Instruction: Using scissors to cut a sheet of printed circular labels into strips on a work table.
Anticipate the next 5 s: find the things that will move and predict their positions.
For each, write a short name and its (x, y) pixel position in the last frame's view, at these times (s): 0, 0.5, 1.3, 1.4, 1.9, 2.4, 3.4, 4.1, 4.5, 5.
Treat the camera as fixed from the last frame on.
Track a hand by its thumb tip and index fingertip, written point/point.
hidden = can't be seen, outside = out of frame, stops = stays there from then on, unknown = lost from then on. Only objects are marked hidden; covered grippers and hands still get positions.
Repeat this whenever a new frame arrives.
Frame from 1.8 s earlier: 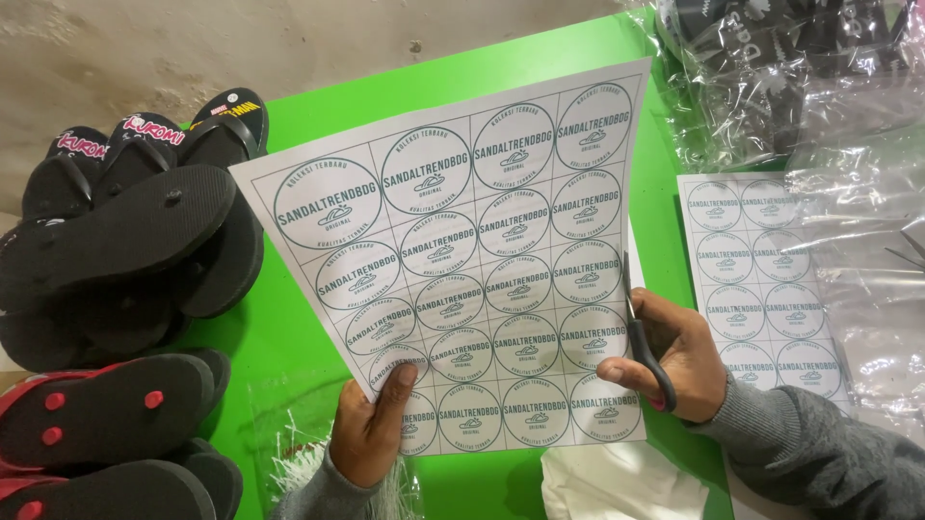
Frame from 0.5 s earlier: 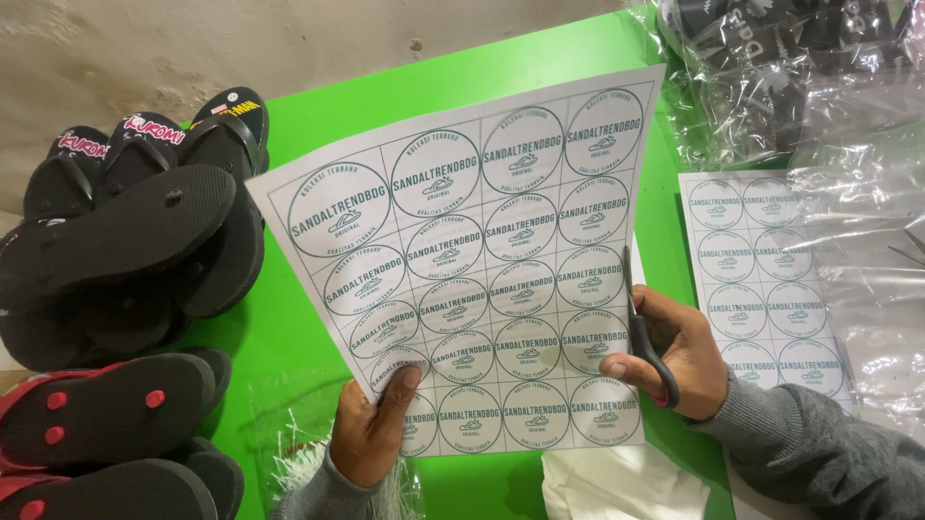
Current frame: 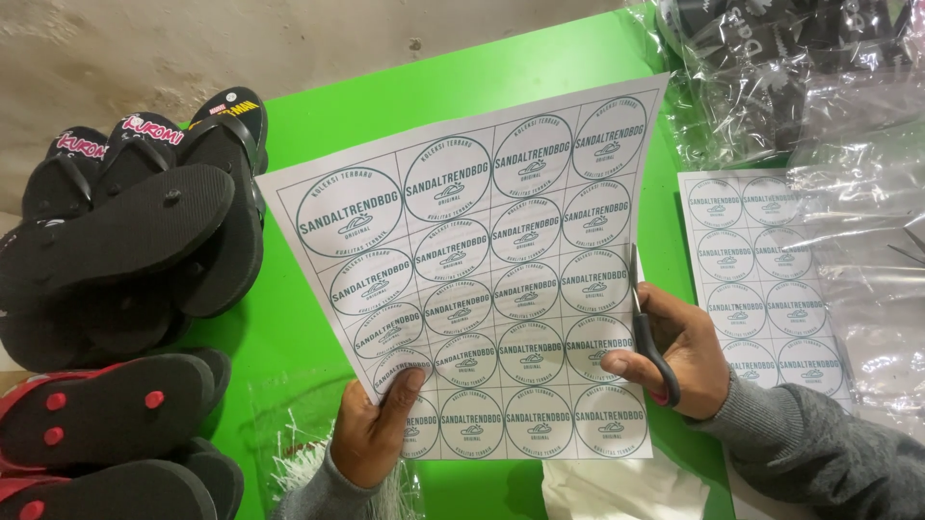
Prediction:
sheet of printed circular labels: (493, 289) (492, 285) (476, 289) (476, 292) (481, 301) (482, 298) (480, 301) (488, 315) stops
left hand: (415, 383)/(425, 406) (424, 382)/(420, 405) (396, 365)/(416, 381) (396, 367)/(421, 355) (411, 377)/(428, 390) (402, 372)/(411, 407) (392, 369)/(400, 386) (396, 372)/(414, 349) stops
right hand: (606, 360)/(606, 319) (602, 356)/(600, 310) (590, 364)/(595, 328) (589, 365)/(594, 329) (592, 368)/(604, 337) (593, 363)/(620, 344) stops

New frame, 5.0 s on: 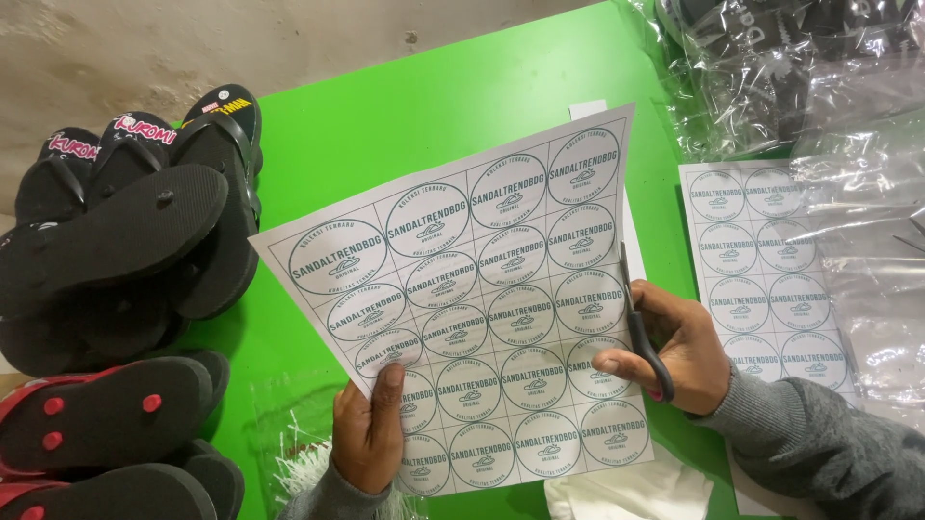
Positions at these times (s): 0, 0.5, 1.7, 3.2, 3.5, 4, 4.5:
sheet of printed circular labels: (486, 313) (493, 318) (498, 324) (497, 325) (504, 332) stops
black-handled scissors: (636, 321) (639, 317) (643, 312) (647, 306) stops
left hand: (393, 372)/(411, 347) (399, 375)/(419, 357) (404, 376)/(422, 357) (400, 372)/(424, 353) stops
right hand: (597, 361)/(624, 339) (603, 356)/(619, 330) (607, 349)/(607, 313) (613, 345)/(602, 298) (615, 339)/(609, 295) (613, 336)/(635, 319) (612, 338)/(640, 322)

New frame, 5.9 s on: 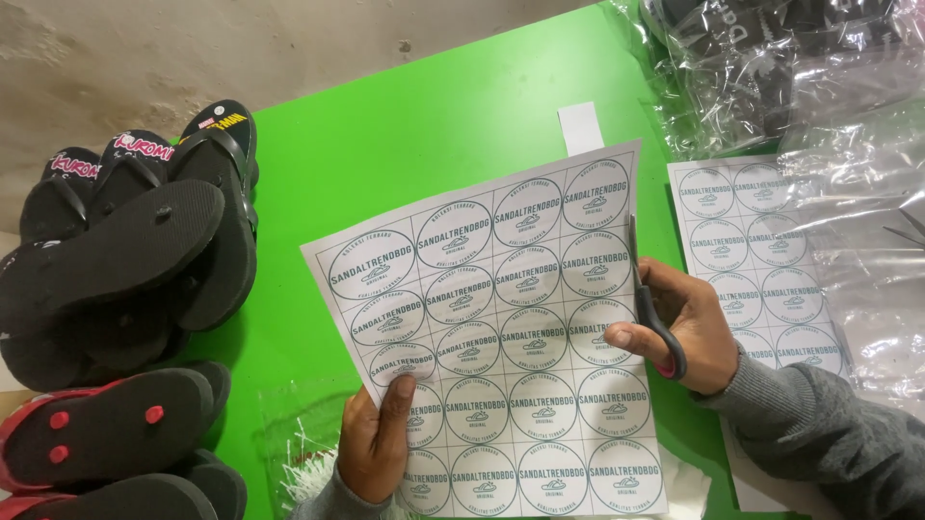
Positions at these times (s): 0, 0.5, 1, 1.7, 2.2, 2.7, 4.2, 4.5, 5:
sheet of printed circular labels: (500, 344) (504, 347) (503, 346) (510, 351) (510, 352) stops
black-handled scissors: (643, 296) (647, 294) (645, 292) (652, 288) (655, 287) (653, 285) (661, 277) stops
right hand: (609, 332)/(602, 291) (611, 329)/(603, 284) (606, 327)/(605, 286) (613, 323)/(621, 292) (616, 322)/(619, 284) (611, 318)/(645, 308) (620, 310)/(620, 268) stops

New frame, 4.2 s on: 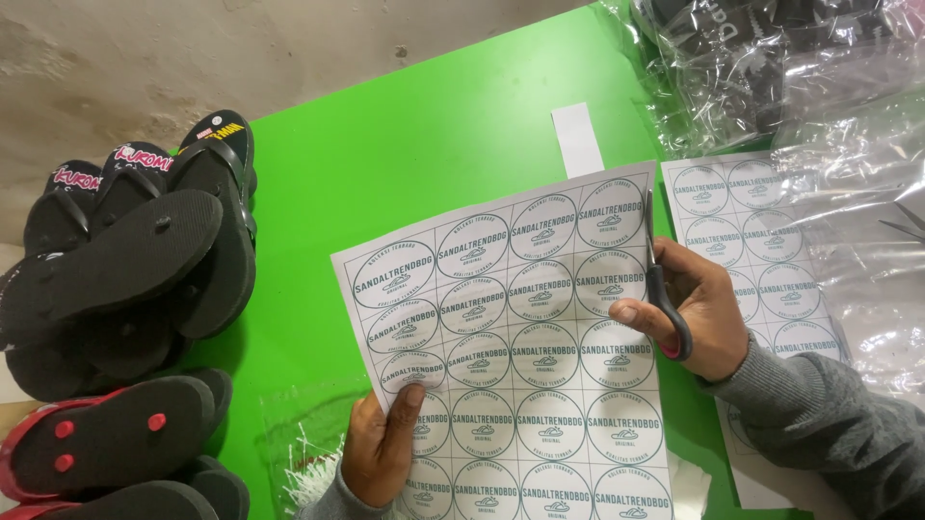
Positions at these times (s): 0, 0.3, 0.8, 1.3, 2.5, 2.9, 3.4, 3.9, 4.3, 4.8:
black-handled scissors: (655, 274) (654, 274) (656, 273) (664, 268) (665, 267) (665, 267) (667, 261) stops
right hand: (615, 309)/(614, 267) (613, 309)/(616, 273) (617, 308)/(617, 267) (623, 301)/(621, 254) (624, 301)/(622, 254) (625, 302)/(622, 254) (625, 290)/(625, 251) (622, 290)/(638, 269) (619, 288)/(661, 285) (626, 291)/(632, 256)

